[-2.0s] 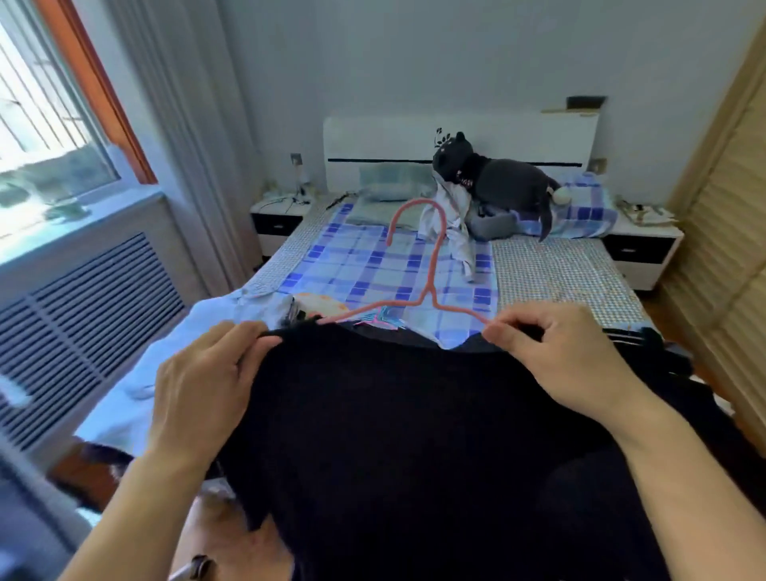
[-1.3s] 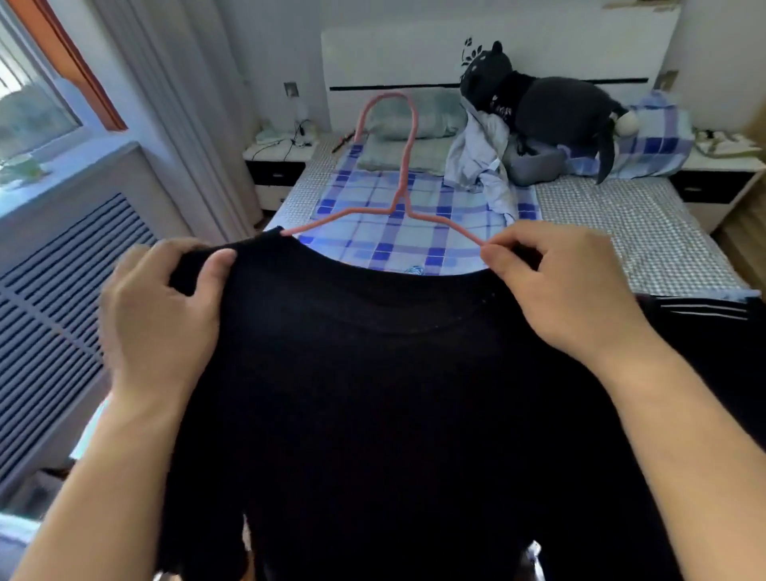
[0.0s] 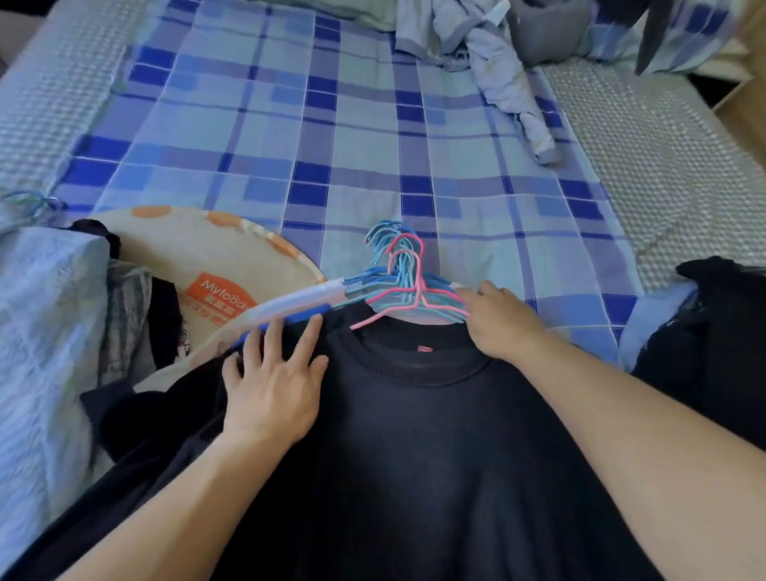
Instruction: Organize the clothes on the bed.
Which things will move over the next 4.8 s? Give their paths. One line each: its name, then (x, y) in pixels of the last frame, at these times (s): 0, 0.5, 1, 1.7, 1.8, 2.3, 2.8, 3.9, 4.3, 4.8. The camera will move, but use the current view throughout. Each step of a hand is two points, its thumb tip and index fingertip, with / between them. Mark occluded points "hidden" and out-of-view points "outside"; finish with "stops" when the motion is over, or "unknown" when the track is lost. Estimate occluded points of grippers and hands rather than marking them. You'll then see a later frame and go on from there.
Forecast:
dark navy T-shirt on pink hanger: (419, 479) (402, 548) outside stops
black shirt with white script lettering: (718, 353) (718, 353) (718, 353) outside outside outside outside outside hidden outside
left hand: (318, 356)/(308, 318) (474, 455)/(456, 388) outside outside outside outside outside unknown
right hand: (471, 317)/(454, 293) outside outside outside outside outside outside unknown

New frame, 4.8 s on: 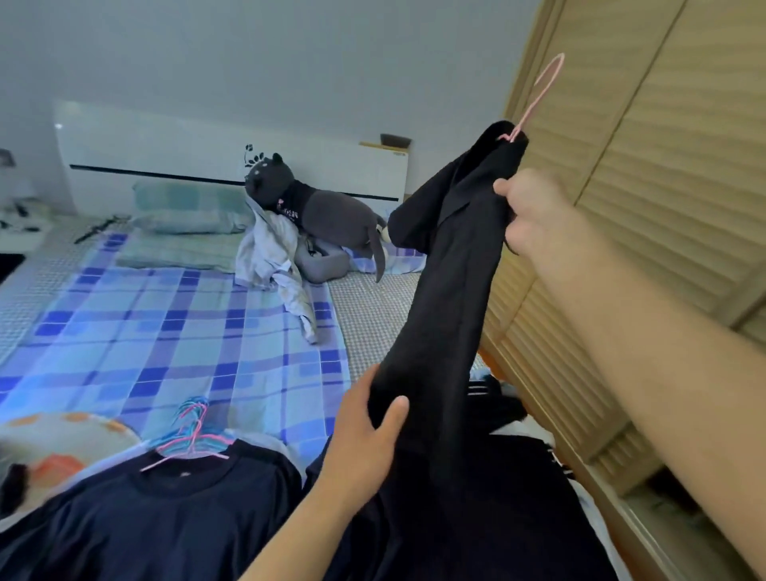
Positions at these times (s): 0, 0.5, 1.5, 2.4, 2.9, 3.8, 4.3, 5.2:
dark navy T-shirt on pink hanger: (168, 527) (168, 527) (168, 527) (168, 527) (168, 527) (168, 527) (168, 527) outside
black shirt with white script lettering: (443, 311) (406, 324) (571, 256) (430, 356) stops
black hoodie with red and white print: (503, 515) (503, 515) (503, 515) (503, 515) (503, 515) (442, 519) (465, 522) (462, 520)
left hand: (409, 392)/(392, 360) (414, 260)/(445, 250) (443, 275)/(432, 243) (372, 477)/(345, 451) (365, 484)/(343, 460) (313, 580)/outside (344, 568)/(349, 567) (228, 550)/(231, 533)
right hand: (489, 190)/(489, 182) (492, 271)/(496, 263) (668, 174)/(663, 185) (397, 387)/(393, 374) (390, 426)/(385, 413) outside outside (327, 545)/(321, 543)

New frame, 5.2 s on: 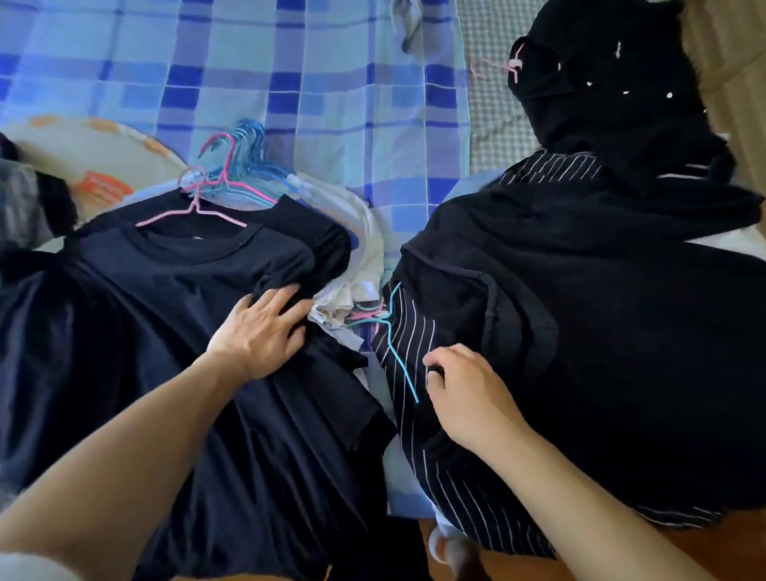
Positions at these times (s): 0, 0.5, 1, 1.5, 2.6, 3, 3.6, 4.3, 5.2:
dark navy T-shirt on pink hanger: (191, 371) (198, 339) (194, 337) (200, 334) (192, 331) (192, 328) (177, 343) (193, 367) (193, 367)
black hoodie with red and white print: (586, 341) (586, 341) (586, 341) (586, 341) (586, 341) (586, 341) (562, 322) (612, 335) (645, 370)
left hand: (301, 330)/(304, 307) (366, 303)/(382, 272) (332, 301)/(335, 269) (364, 300)/(364, 267) (365, 281)/(353, 286) (338, 287)/(338, 282) (343, 301)/(341, 291) (404, 356)/(406, 337) (424, 445)/(431, 428)
right hand: (431, 366)/(420, 357) (371, 327)/(373, 304) (414, 322)/(412, 314) (398, 320)/(394, 307) (399, 327)/(383, 325) (415, 318)/(402, 312) (397, 308)/(396, 293) (419, 306)/(420, 294) (601, 376)/(598, 370)

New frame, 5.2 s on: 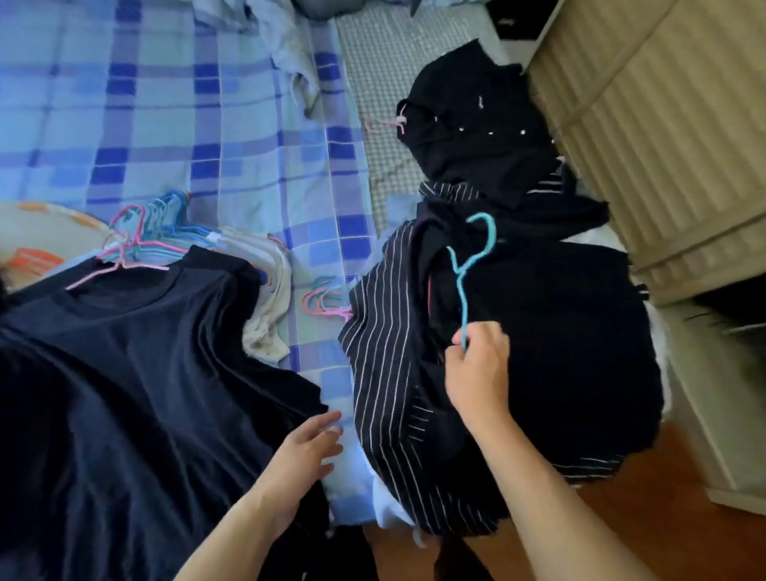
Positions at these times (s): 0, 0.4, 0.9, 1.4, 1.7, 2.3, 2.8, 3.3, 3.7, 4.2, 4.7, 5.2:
black hoodie with red and white print: (539, 347) outside outside outside hidden (231, 99) stops
black thin-pinstriped shirt: (395, 383) (395, 383) (395, 383) (395, 383) (395, 383) (395, 383) (395, 383) (517, 346) (599, 352) outside outside outside
left hand: (338, 432)/(345, 419) (581, 424)/(592, 398) unknown
right hand: (470, 349)/(465, 343) outside unknown

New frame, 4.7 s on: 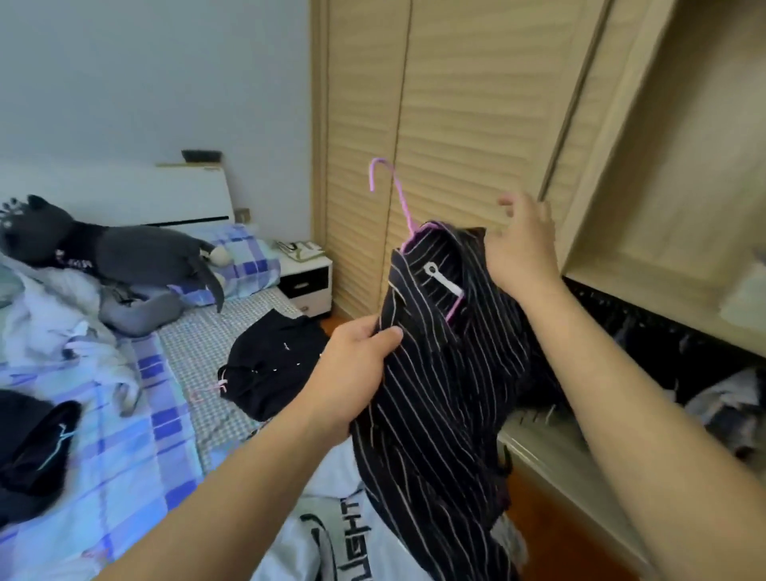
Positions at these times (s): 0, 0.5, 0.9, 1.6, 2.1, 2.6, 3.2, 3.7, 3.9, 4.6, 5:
black thin-pinstriped shirt: (443, 395) (442, 365) (491, 326) (322, 293) (286, 365) stops
light grey hoodie with black logo: (335, 527) (335, 527) (335, 527) (335, 527) (335, 527) (335, 527) (306, 501) (313, 551) (322, 541) (427, 539) (578, 418)
left hand: (396, 333)/(419, 339) (488, 339)/(487, 327) (454, 284)/(446, 265) (241, 477)/(218, 477) (254, 504)/(236, 508) (253, 503)/(235, 506) (203, 542)/(200, 533) outside outside outside (453, 485)/(445, 457)
right hand: (496, 236)/(491, 212) (469, 323)/(461, 322) (492, 217)/(485, 214) (269, 301)/(270, 295) (251, 406)/(250, 399) (247, 412)/(244, 401) outside/(338, 565) outside outside (490, 530)/(491, 543) (568, 346)/(559, 326)

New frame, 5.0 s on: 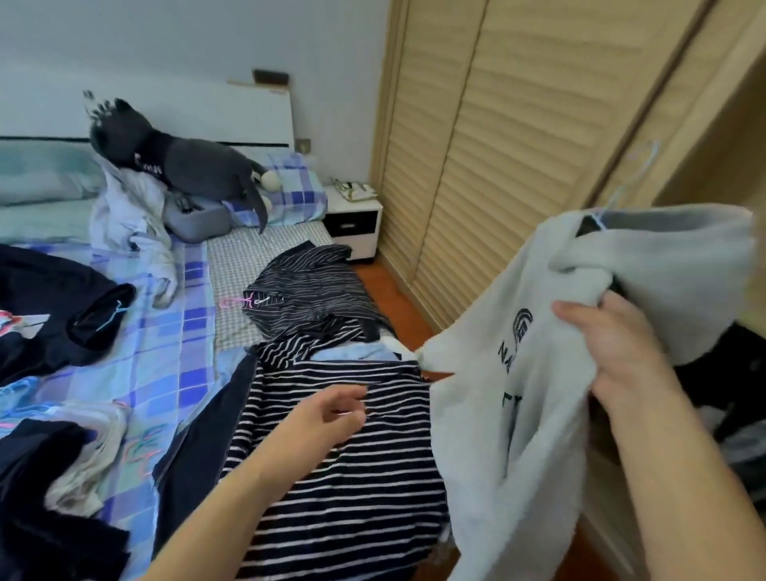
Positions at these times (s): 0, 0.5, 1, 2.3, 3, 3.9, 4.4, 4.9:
light grey hoodie with black logo: (539, 383) (394, 264) outside outside stops
black shirt with bold white stripes: (335, 467) (335, 467) (335, 467) (335, 467) (280, 396) (326, 401) (295, 363) (373, 260)
left hand: (370, 407)/(375, 382) (349, 288)/(311, 209) outside outside (192, 497)/(171, 500) (286, 467)/(295, 443) (221, 269)/(242, 262) (283, 122)/(275, 63)
right hand: (542, 297)/(545, 276) (241, 87)/(242, 69) outside (87, 384)/(100, 372) (314, 476)/(308, 457) (316, 409)/(313, 403) (400, 233)/(420, 194) (463, 133)/(473, 158)

